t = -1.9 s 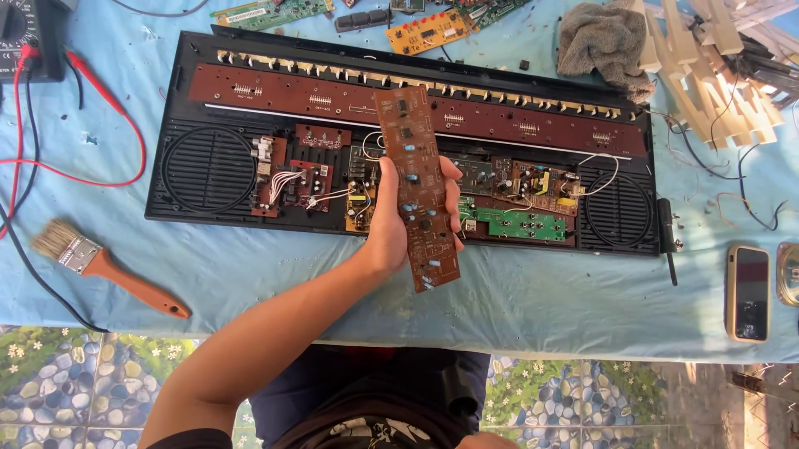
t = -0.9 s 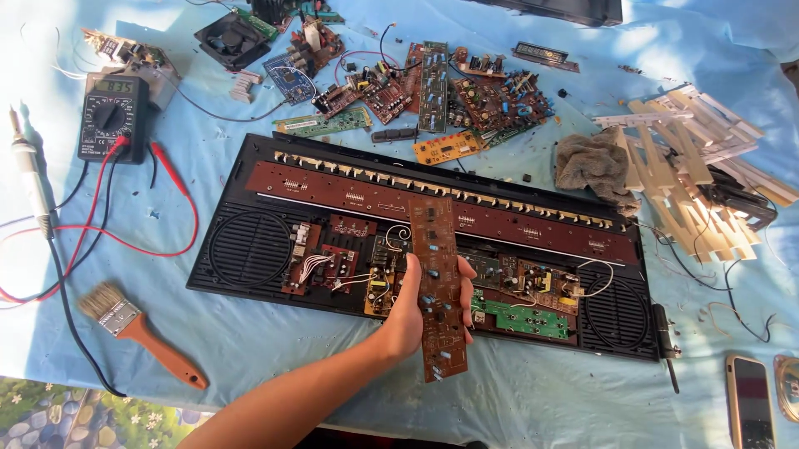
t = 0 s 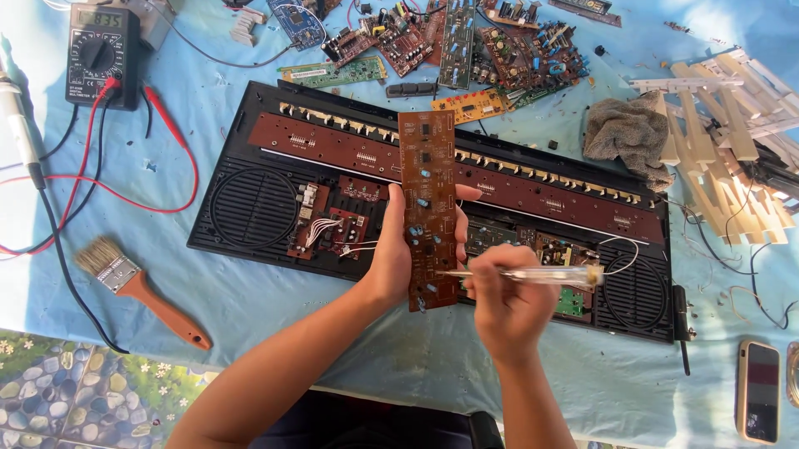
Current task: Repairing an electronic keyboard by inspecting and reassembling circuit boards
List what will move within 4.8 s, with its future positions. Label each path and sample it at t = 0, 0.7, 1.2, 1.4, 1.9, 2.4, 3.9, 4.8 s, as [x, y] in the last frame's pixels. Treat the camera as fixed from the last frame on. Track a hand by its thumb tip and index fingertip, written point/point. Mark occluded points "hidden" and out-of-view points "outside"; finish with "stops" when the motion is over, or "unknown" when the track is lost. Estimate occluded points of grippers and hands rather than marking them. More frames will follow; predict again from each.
long brown circuit board: [429, 211] [430, 213] [433, 221] [433, 219] [431, 218] [439, 223] [456, 225] [426, 190]
clear-handled tester screwdriver: [529, 274] [501, 248] [498, 245] [498, 246] [499, 243] [513, 251] [550, 260] [551, 268]
left hand: [391, 184]/[474, 189] [405, 191]/[472, 208] [406, 187]/[467, 216] [406, 187]/[466, 216] [406, 185]/[466, 215] [413, 191]/[473, 220] [458, 252]/[429, 162] [407, 199]/[472, 174]
right hand: [484, 261]/[482, 272] [470, 241]/[457, 257] [468, 241]/[450, 261] [465, 242]/[449, 259] [467, 240]/[449, 257] [485, 244]/[465, 258] [508, 311]/[526, 218] [531, 251]/[530, 224]

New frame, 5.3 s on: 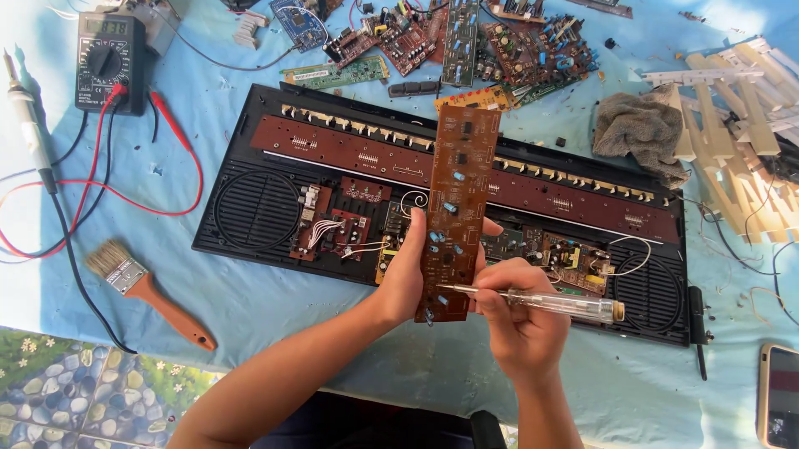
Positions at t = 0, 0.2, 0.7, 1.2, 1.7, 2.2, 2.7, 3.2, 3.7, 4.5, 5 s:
clear-handled tester screwdriver: [539, 301] [548, 293] [533, 295] [547, 306] [544, 290] [543, 285] [540, 278] [539, 286] [539, 280] [539, 300] [521, 361]
left hand: [417, 210]/[499, 235] [423, 214]/[503, 247] [423, 210]/[497, 246] [422, 212]/[502, 251] [420, 214]/[502, 251] [419, 213]/[502, 250] [417, 215]/[496, 248] [414, 216]/[493, 245] [411, 215]/[492, 247] [408, 216]/[487, 250] [400, 221]/[481, 242]
right hand: [486, 292]/[485, 291] [491, 285]/[492, 291] [476, 288]/[474, 295] [488, 289]/[487, 295] [491, 277]/[486, 283] [491, 274]/[484, 281] [487, 267]/[481, 278] [481, 272]/[479, 282] [486, 269]/[479, 279] [480, 283]/[476, 290] [454, 310]/[468, 314]

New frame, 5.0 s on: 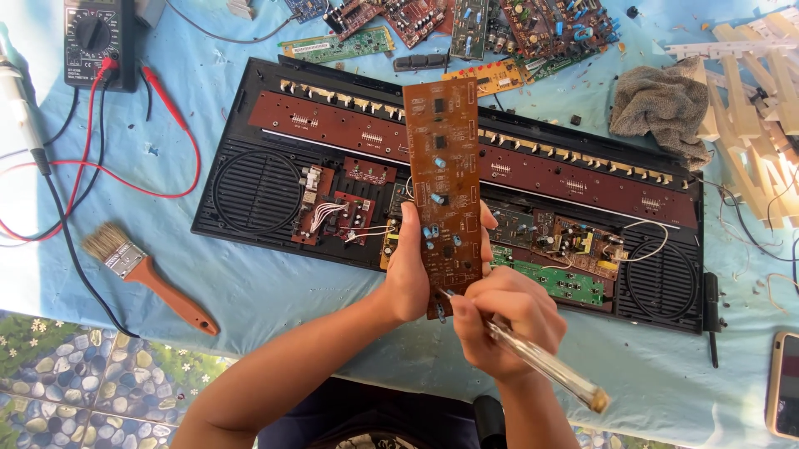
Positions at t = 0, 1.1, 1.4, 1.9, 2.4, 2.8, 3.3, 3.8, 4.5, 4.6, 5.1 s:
clear-handled tester screwdriver: [531, 353] [514, 353] [522, 353] [521, 350] [522, 348] [528, 346] [529, 346] [524, 345] [532, 347] stops
left hand: [403, 204]/[489, 227] [395, 204]/[480, 218] [396, 209]/[482, 223] [395, 210]/[482, 224] [396, 214]/[483, 227] [398, 215]/[486, 229] stops
right hand: [460, 299]/[475, 303] [464, 300]/[460, 297] [471, 304]/[465, 304] [468, 302]/[463, 298] [472, 303]/[464, 299] [477, 304]/[469, 299] [479, 305]/[469, 300] [475, 308]/[467, 303] [483, 304]/[472, 301] [491, 307]/[478, 301] [488, 307]/[477, 305]

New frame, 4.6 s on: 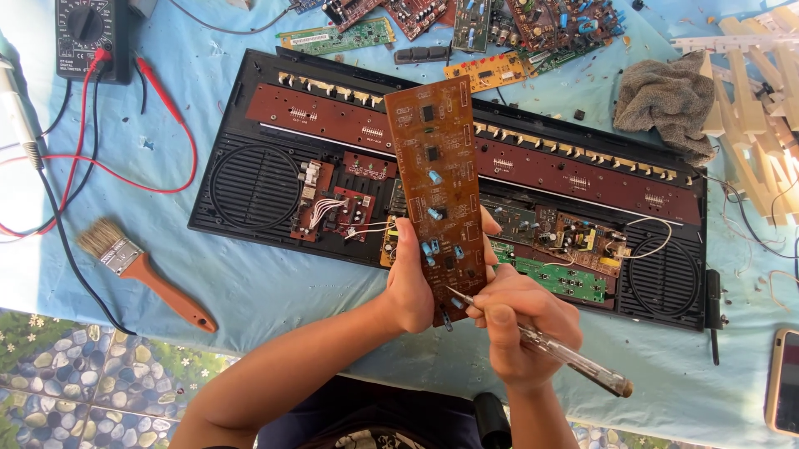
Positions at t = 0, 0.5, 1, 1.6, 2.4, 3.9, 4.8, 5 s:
clear-handled tester screwdriver: [546, 344] [542, 347] [552, 349] [542, 348] [544, 358] [527, 359] stops
right hand: [495, 308]/[481, 301] [492, 308]/[481, 305] [504, 314]/[486, 314] [485, 313]/[475, 309] [493, 318]/[479, 313] [482, 320]/[472, 310] stops

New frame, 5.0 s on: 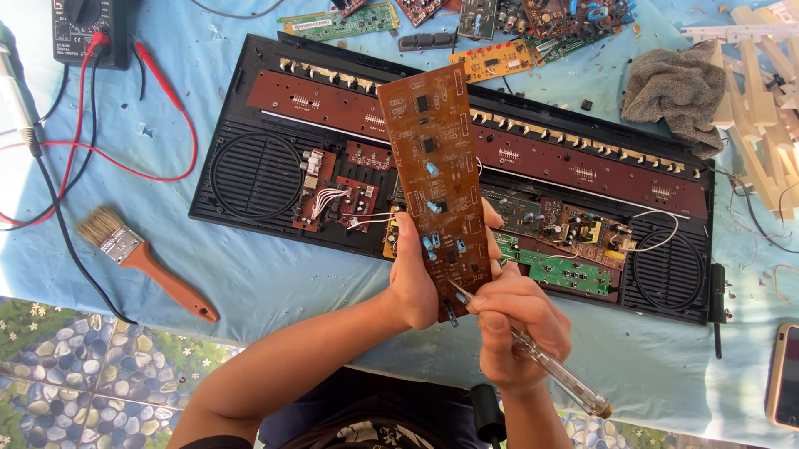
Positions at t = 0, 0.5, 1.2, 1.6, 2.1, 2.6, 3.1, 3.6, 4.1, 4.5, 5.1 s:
long brown circuit board: [442, 195] [437, 197] [446, 197] [455, 203] [450, 202] [457, 207] stops
clear-handled tester screwdriver: [534, 354] [531, 354] [538, 355] [544, 357] [543, 357] [549, 363] [549, 367] stops
left hand: [397, 216]/[495, 225] [392, 222]/[493, 229] [400, 222]/[499, 232] [409, 223]/[504, 237] [404, 224]/[500, 237] [410, 227]/[507, 243] stops
right hand: [491, 315]/[478, 307] [484, 314]/[473, 308] [492, 315]/[479, 309] [499, 315]/[482, 311] [496, 316]/[480, 310] [505, 319]/[485, 318] [503, 326]/[486, 321] [504, 327]/[488, 319] [504, 327]/[487, 318] [510, 329]/[490, 320] [502, 328]/[486, 321]

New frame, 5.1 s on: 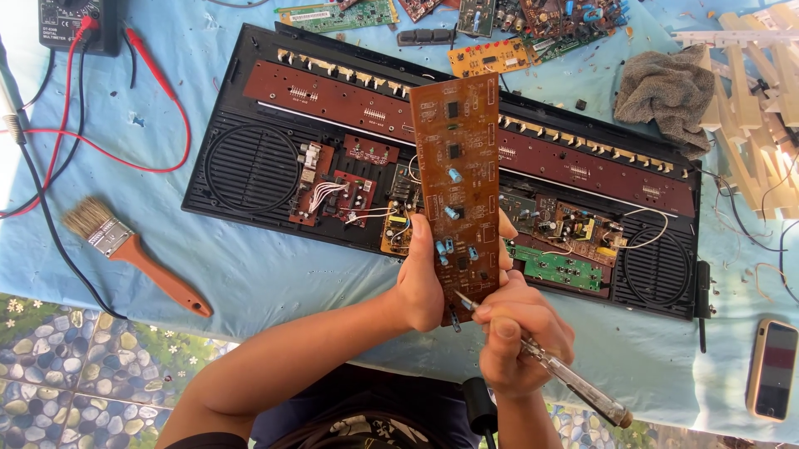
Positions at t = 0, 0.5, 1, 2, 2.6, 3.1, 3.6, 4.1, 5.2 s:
long brown circuit board: [461, 202] [481, 200] [475, 201] [478, 208] [479, 213] [482, 212] [487, 213] [489, 215] [475, 202]
clear-handled tester screwdriver: [549, 363] [560, 351] [551, 352] [547, 356] [544, 367] [534, 373] [532, 383] [542, 386] [554, 371]
left hand: [412, 216]/[508, 237] [435, 204]/[525, 230] [431, 213]/[519, 235] [430, 213]/[515, 248] [434, 211]/[519, 249] [434, 212]/[519, 250] [438, 214]/[523, 252] [439, 219]/[526, 257] [431, 205]/[522, 235]
right hand: [503, 322]/[486, 315] [518, 314]/[502, 306] [504, 312]/[488, 309] [499, 317]/[480, 315] [500, 325]/[481, 319] [494, 331]/[479, 319] [496, 342]/[483, 326] [515, 350]/[496, 334] [534, 330]/[547, 320]

